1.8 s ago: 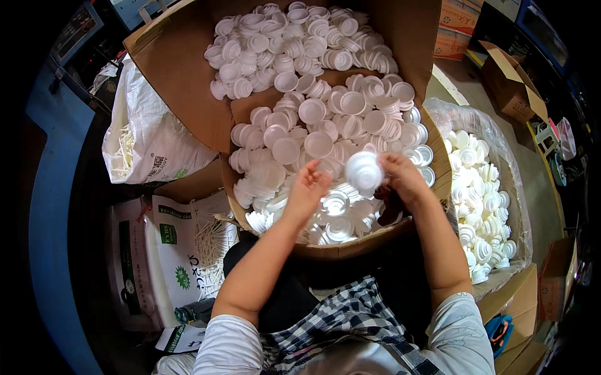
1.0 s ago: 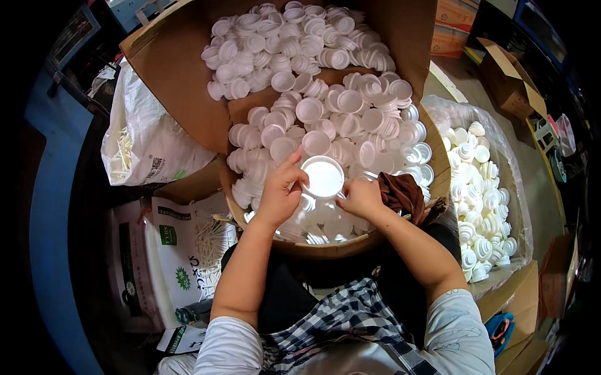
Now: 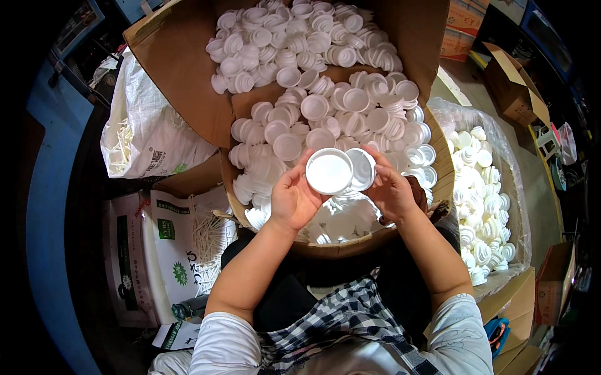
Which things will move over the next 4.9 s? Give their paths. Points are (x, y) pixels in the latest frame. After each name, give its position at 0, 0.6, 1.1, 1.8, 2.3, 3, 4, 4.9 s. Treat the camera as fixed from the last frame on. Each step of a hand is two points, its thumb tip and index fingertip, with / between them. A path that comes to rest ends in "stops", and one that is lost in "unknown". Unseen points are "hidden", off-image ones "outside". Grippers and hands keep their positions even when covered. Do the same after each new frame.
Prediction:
shallow white plastic lid: (330, 172) (331, 178) (325, 183) (323, 181) (331, 184) (337, 182) (349, 185) (444, 154)
white stepped plastic cap: (361, 169) (364, 170) (367, 166) (353, 177) (343, 185) (341, 183) (349, 185) (445, 152)
left hand: (301, 167)/(316, 150) (304, 176)/(321, 153) (309, 166)/(326, 163) (289, 158)/(330, 163) (308, 170)/(337, 169) (317, 179)/(339, 168) (357, 201)/(343, 177) (255, 186)/(252, 176)
right hand: (376, 165)/(362, 149) (368, 181)/(366, 151) (375, 174)/(373, 148) (352, 198)/(362, 163) (344, 206)/(350, 177) (341, 208)/(351, 179) (371, 162)/(354, 170) (453, 161)/(448, 159)

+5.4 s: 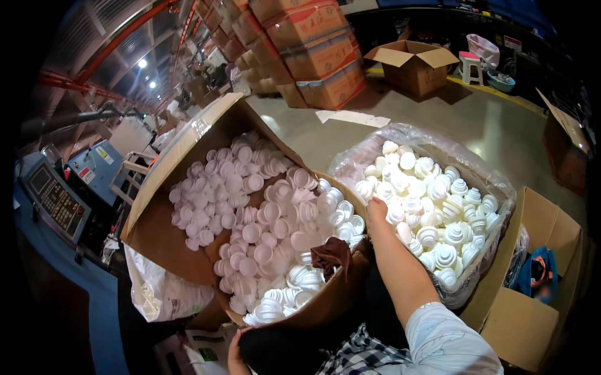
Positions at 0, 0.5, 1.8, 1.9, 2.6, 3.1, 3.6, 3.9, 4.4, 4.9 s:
shallow white plastic lid: hidden hidden hidden hidden (277, 359) (277, 359) (275, 353) (241, 343) (229, 300) hidden
left hand: (239, 328)/(253, 327) (236, 339)/(251, 334) (180, 325)/(185, 323) (190, 342)/(193, 339) (291, 366)/(293, 368) (303, 354)/(299, 359) (277, 352)/(278, 356) (244, 343)/(245, 346) (234, 314)/(220, 312) (248, 337)/(243, 339)
right hand: (371, 200)/(372, 198) (347, 207)/(353, 205) (340, 222)/(340, 216) (335, 223)/(338, 217) (322, 247)/(332, 250) (332, 244)/(334, 244) (330, 244)/(338, 245) (329, 246)/(339, 246) (329, 247)/(341, 245) (334, 244)/(343, 244)

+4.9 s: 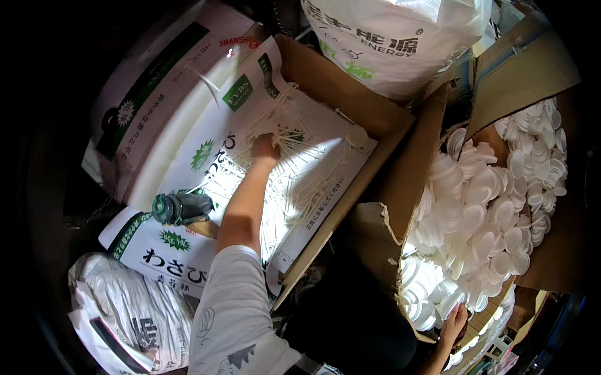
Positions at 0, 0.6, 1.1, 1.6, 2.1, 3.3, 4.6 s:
brown cloth: hidden hidden hidden hidden (452, 316) (488, 341) (458, 311)
shallow white plastic lid: (265, 130) hidden hidden hidden (290, 182) (477, 319) (416, 275)
shallow white plastic lid: (356, 136) (356, 136) (356, 136) (355, 146) (292, 169) (488, 334) (434, 249)
left hand: (278, 145)/(270, 134) (282, 130)/(277, 122) (355, 167)/(349, 159) (356, 157)/(359, 149) (286, 178)/(283, 175) (504, 313)/(495, 306) (428, 231)/(439, 213)
right hand: (456, 306)/(453, 312) (454, 308)/(453, 318) (452, 307)/(452, 315) (454, 305)/(451, 311) (446, 330)/(457, 324) (491, 359)/(494, 344) (488, 325)/(490, 307)

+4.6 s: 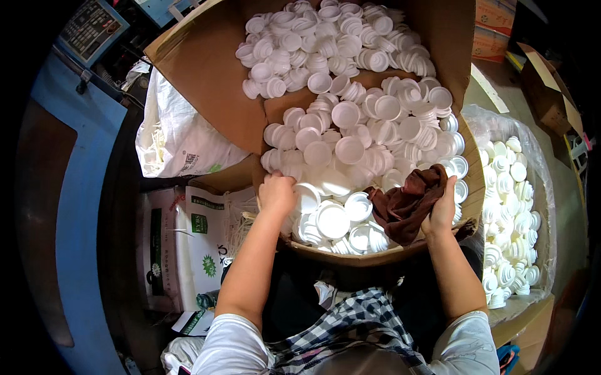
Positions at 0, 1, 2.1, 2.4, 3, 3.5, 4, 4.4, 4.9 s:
brown cloth: (408, 203) (398, 208) (407, 201) (381, 191) (394, 198) (385, 199) (404, 216) stops
shallow white plastic lid: (332, 220) (335, 220) (351, 193) (358, 199) (377, 182) hidden hidden hidden hidden
shallow white plastic lid: (305, 198) hidden (328, 172) (353, 195) (349, 193) (358, 224) (358, 211) (355, 206) (361, 215)
left hand: (295, 194)/(292, 180) (336, 218)/(333, 201) (339, 189)/(333, 174) (354, 204)/(360, 194) (314, 188)/(347, 183) (368, 233)/(373, 232) (332, 203)/(356, 201) (321, 199)/(350, 193) (328, 201)/(357, 200)
right hand: (453, 177)/(430, 166) (432, 178)/(407, 183) (438, 197)/(418, 177) (365, 217)/(372, 196) (408, 176)/(398, 172) (369, 211)/(370, 202) (431, 186)/(433, 188) (432, 199)/(427, 188) (423, 196)/(421, 173)

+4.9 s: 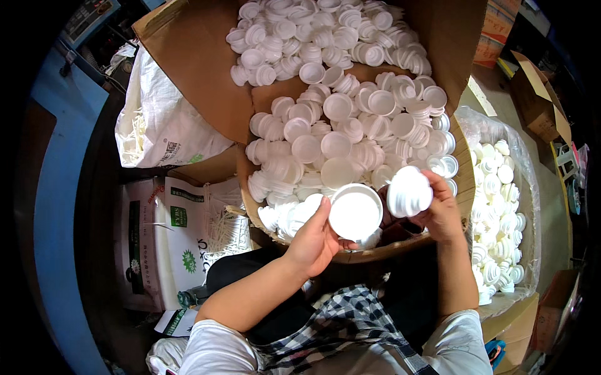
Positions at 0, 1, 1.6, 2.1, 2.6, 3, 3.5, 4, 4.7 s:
shallow white plastic lid: (356, 212) (362, 214) (370, 217) (383, 214) (383, 204) (484, 152) (488, 195) hidden hidden
white stepped plastic cap: (409, 192) (373, 216) (377, 215) (386, 212) (385, 203) (483, 151) (488, 193) hidden hidden
shallow white plastic lid: hidden hidden hidden hidden hidden hidden (336, 213) (320, 217) (343, 200)
left hand: (322, 197)/(352, 196) (341, 213)/(359, 204) (344, 213)/(366, 209) (382, 232)/(380, 193) (378, 217)/(364, 183) (357, 191)/(352, 178) (311, 166)/(310, 165) (309, 208)/(301, 204) (304, 178)/(344, 175)
right hand: (419, 194)/(417, 170) (366, 244)/(386, 193) (369, 243)/(383, 195) (384, 211)/(396, 172) (399, 193)/(392, 182) (487, 167)/(481, 162) (489, 201)/(487, 202) (473, 183)/(481, 188) (421, 184)/(417, 180)

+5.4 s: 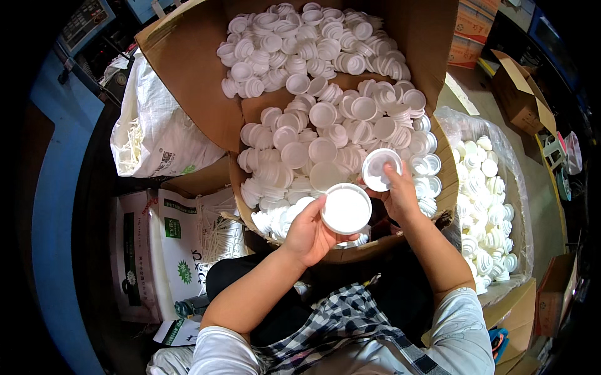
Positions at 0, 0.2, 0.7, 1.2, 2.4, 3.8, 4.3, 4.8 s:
shallow white plastic lid: (346, 208) (342, 201) (338, 197) (347, 202) (364, 173) hidden hidden hidden
white stepped plastic cap: (382, 170) (372, 178) (353, 202) (353, 202) (358, 172) hidden hidden hidden
shallow white plastic lid: hidden hidden hidden hidden (328, 220) (321, 204) (331, 186) (337, 192)
white stepped plastic cap: hidden hidden hidden hidden hidden hidden (387, 145) (362, 174)
left hand: (322, 195)/(347, 192) (313, 191)/(342, 186) (319, 197)/(336, 179) (327, 204)/(338, 183) (319, 197)/(308, 181) (315, 195)/(311, 190) (315, 196)/(320, 178) (321, 199)/(327, 173)
right hand: (384, 166)/(379, 156) (371, 188)/(380, 156) (345, 229)/(364, 200) (340, 232)/(365, 200) (378, 163)/(373, 164) (383, 175)/(389, 161) (393, 167)/(393, 134) (371, 193)/(357, 159)

